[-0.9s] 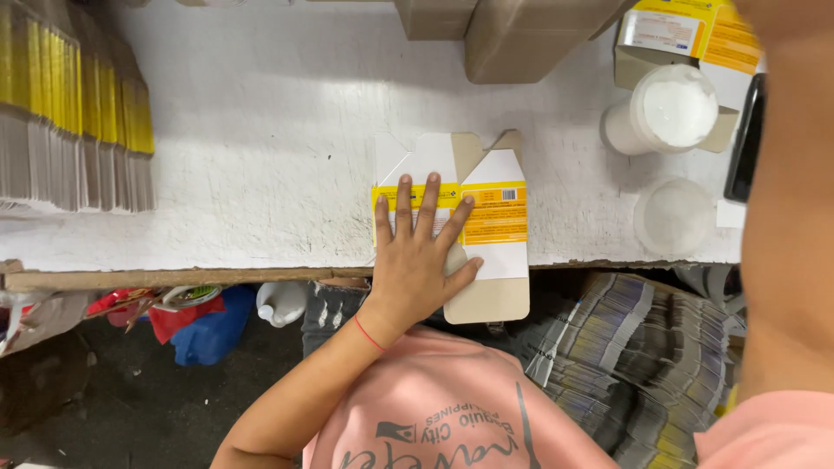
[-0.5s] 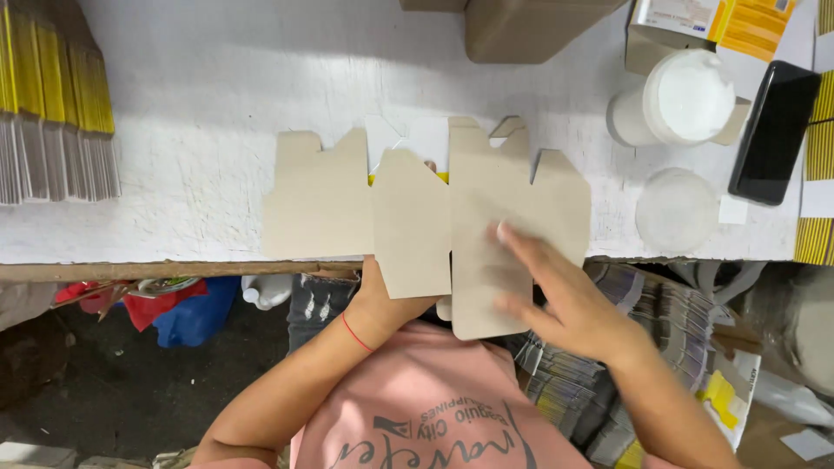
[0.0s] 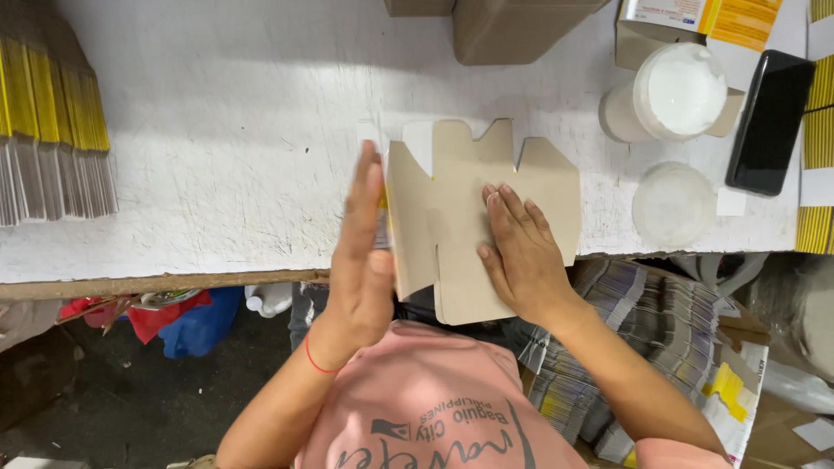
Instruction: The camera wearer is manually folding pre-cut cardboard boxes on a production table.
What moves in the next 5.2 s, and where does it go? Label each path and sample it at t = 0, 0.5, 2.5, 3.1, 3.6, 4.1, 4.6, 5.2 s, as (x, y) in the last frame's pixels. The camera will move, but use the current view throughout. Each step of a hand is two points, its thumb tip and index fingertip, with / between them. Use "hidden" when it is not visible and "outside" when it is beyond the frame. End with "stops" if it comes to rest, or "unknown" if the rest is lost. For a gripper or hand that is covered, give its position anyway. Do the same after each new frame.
left hand: (374, 238)/(367, 158) (418, 229)/(404, 172) (413, 231)/(400, 174) (440, 246)/(415, 175) stops
right hand: (484, 247)/(497, 192) (632, 139)/(685, 92) unknown

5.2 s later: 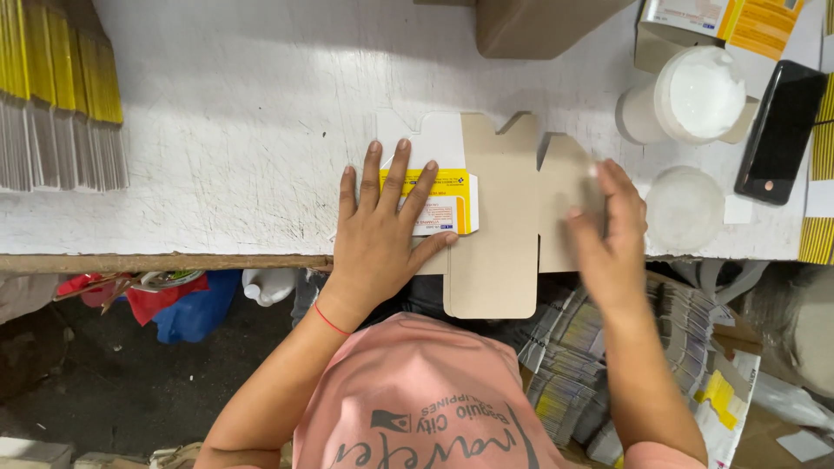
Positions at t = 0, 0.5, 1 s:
left hand: (455, 235)/(432, 163) (456, 236)/(434, 165) (485, 254)/(481, 186)
right hand: (567, 217)/(581, 175) (501, 227)/(525, 171) (518, 202)/(552, 126)

